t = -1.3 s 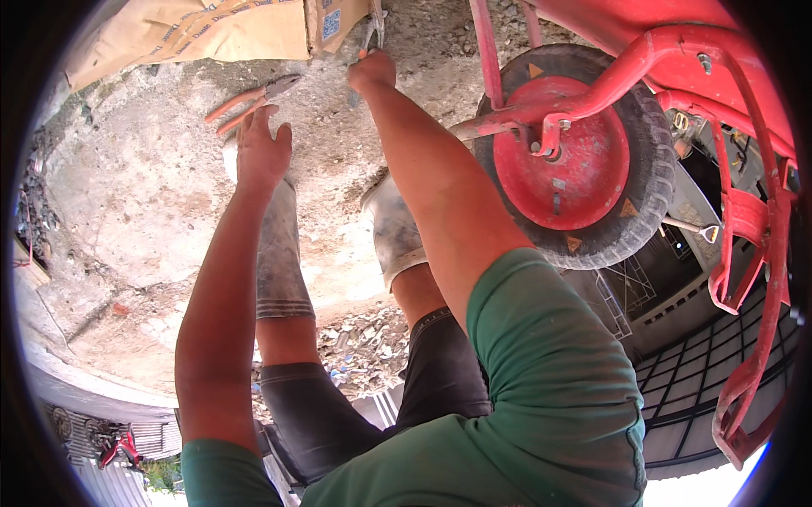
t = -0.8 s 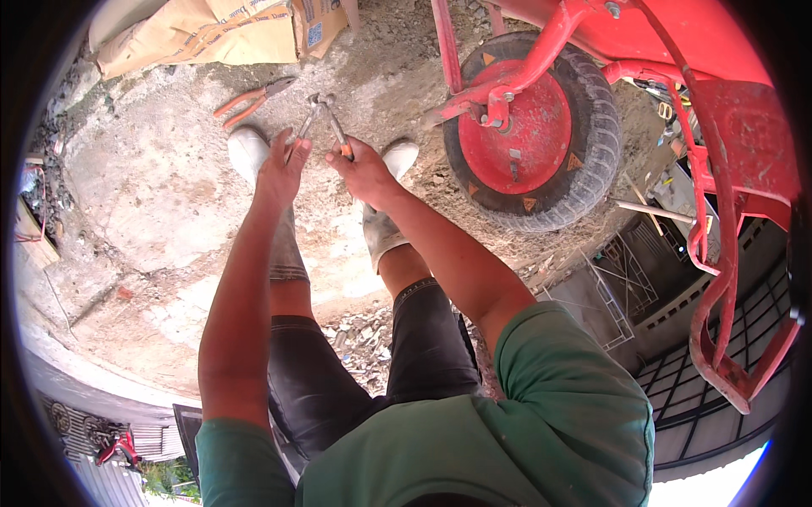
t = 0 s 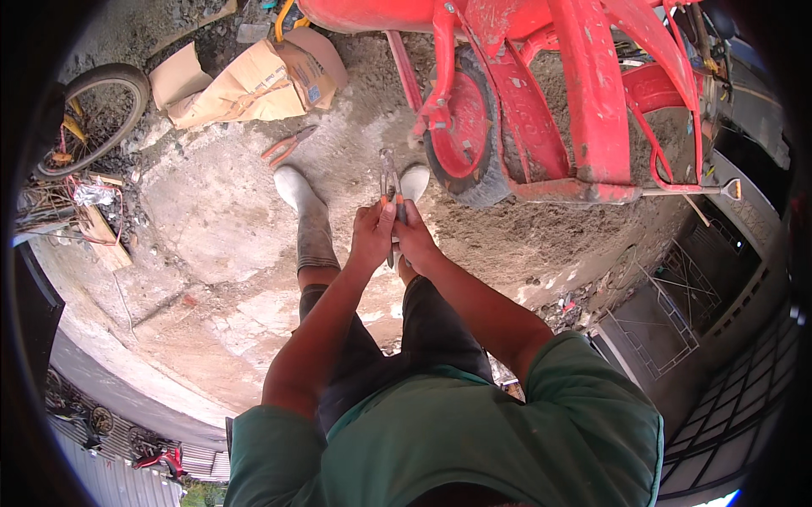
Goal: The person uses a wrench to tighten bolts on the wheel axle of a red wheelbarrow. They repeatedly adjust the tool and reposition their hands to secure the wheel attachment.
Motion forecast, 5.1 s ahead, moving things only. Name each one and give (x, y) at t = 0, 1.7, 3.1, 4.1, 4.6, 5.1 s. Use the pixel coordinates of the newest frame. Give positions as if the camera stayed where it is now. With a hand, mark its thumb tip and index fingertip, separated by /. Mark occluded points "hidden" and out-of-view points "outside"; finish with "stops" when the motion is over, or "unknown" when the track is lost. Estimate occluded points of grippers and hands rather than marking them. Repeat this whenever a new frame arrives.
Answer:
pliers with grey and orange handles: (391, 193) (489, 239) (485, 217) (446, 207) (428, 143) (435, 147)
left hand: (391, 207)/(390, 206) (491, 171)/(462, 135) (489, 172)/(463, 136) (435, 225)/(430, 224) (404, 153)/(399, 153) (402, 153)/(396, 160)
right hand: (389, 220)/(391, 209) (483, 253)/(483, 242) (482, 234)/(479, 220) (456, 246)/(445, 226) (429, 178)/(432, 180) (433, 175)/(436, 174)

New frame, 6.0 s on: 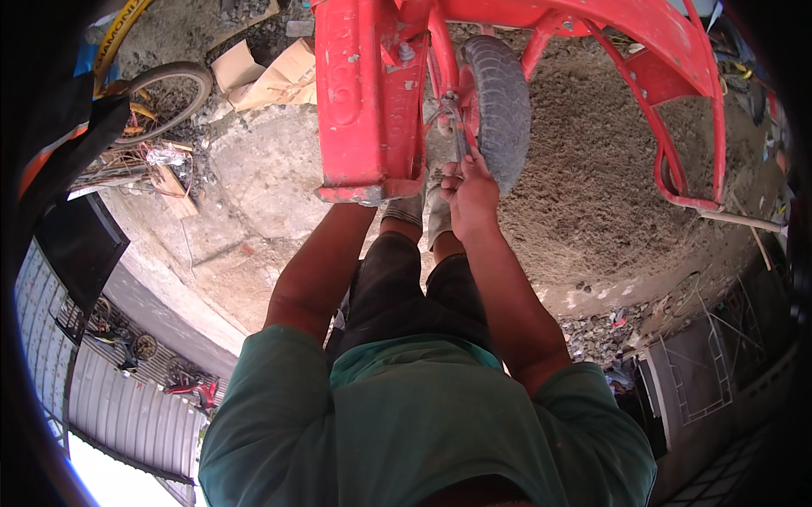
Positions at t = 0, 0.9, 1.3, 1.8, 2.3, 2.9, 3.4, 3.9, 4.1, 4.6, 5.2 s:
pliers with grey and orange handles: (454, 137) (453, 133) (453, 130) (453, 127) (450, 126) (446, 124) (449, 122) (446, 121) (447, 107) (455, 113) (452, 120)
left hand: (421, 132)/(420, 143) (468, 136)/(415, 118) (479, 142)/(418, 121) (469, 179)/(418, 128) (467, 172)/(422, 136) (457, 170)/(417, 140) (453, 171)/(413, 132) (436, 159)/(402, 132) (423, 152)/(394, 132) (429, 162)/(412, 151) (410, 155)/(402, 150)
right hand: (467, 159)/(463, 144) (469, 145)/(435, 125) (465, 140)/(428, 119) (457, 134)/(436, 115) (452, 130)/(432, 117) (449, 125)/(436, 119) (444, 117)/(432, 114) (435, 120)/(429, 118) (427, 123)/(422, 122) (426, 134)/(460, 131) (391, 136)/(409, 134)

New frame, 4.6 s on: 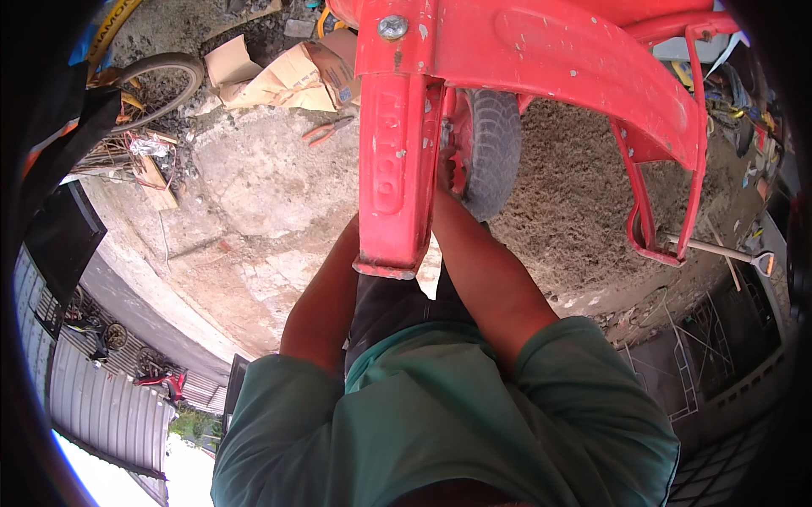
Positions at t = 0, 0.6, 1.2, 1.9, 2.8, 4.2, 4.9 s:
pliers with grey and orange handles: (445, 137) (442, 144) (439, 151) (440, 153) (446, 157) (315, 147) (287, 132)
left hand: (417, 184)/(400, 170) (398, 175)/(390, 168) (376, 175)/(374, 171) (398, 195)/(400, 200) (392, 191)/(399, 205) (323, 170)/(311, 163) (329, 141)/(326, 138)
right hand: (415, 155)/(448, 153) (382, 155)/(399, 153) (421, 169)/(424, 175) (429, 169)/(432, 172) (435, 194)/(437, 197) (436, 224)/(436, 210) (436, 232)/(437, 224)

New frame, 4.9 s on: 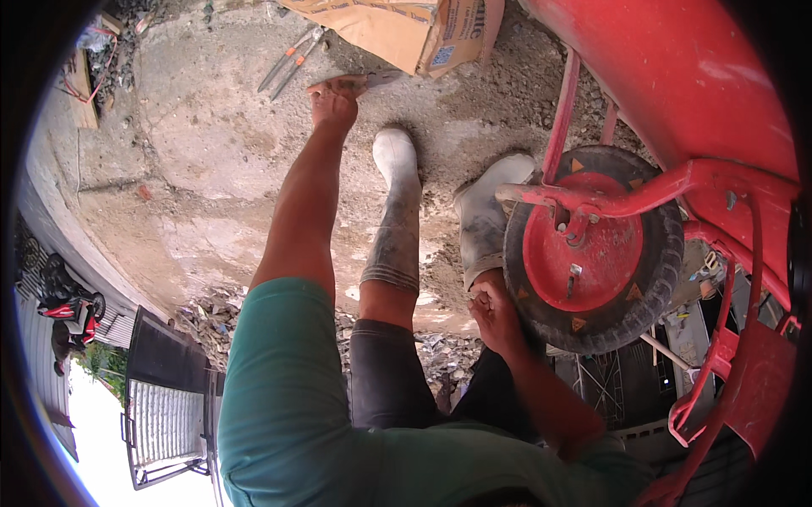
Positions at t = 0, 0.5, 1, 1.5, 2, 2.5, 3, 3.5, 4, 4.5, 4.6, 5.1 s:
orange-handled snips: (353, 84) (465, 257) (529, 242) (554, 243) (559, 244) (553, 240) (583, 258) (545, 228) (564, 267) hidden hidden hidden
left hand: (344, 97)/(339, 90) (431, 235)/(423, 259) (534, 238)/(501, 243) (527, 243)/(500, 257) (521, 232)/(495, 254) (542, 240)/(496, 238) (566, 284)/(521, 279) (535, 247)/(499, 241) (548, 251)/(536, 267) (399, 310)/(392, 288) (388, 319)/(380, 296) (388, 314)/(388, 292)
right hand: (467, 303)/(472, 293) (468, 283)/(480, 265) (530, 273)/(522, 272) (527, 273)/(519, 278) (540, 276)/(529, 280) (533, 278)/(529, 260) (542, 311)/(541, 285) (490, 276)/(524, 247) (531, 312)/(546, 286) (567, 196)/(544, 190) (561, 187)/(544, 183) (564, 190)/(565, 184)

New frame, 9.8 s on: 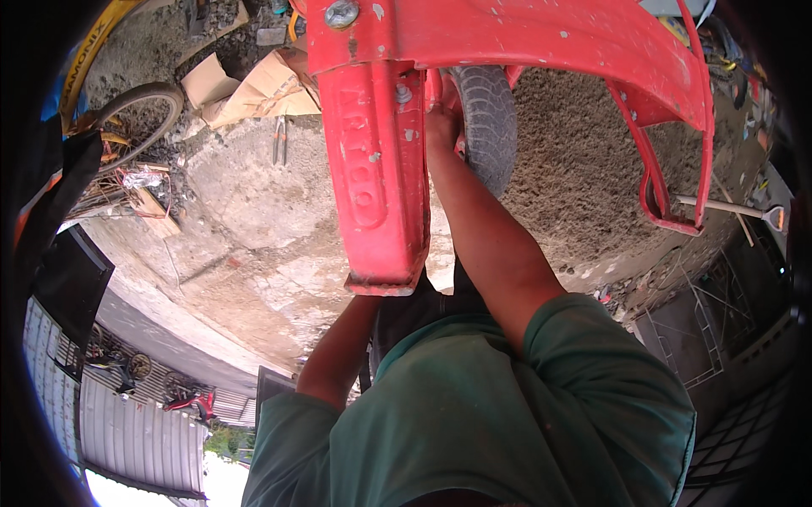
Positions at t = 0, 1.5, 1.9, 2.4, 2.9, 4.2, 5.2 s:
left hand: (384, 247)/(380, 243) (380, 243)/(374, 229) (379, 242)/(375, 229) (355, 218)/(351, 204) (334, 144)/(329, 132) (417, 139)/(409, 129) (424, 126)/(419, 128)
right hand: (435, 102)/(432, 104) (433, 107)/(445, 84) (429, 105)/(445, 81) (430, 107)/(446, 81) (432, 105)/(445, 85) (435, 197)/(447, 177) (469, 167)/(519, 129)

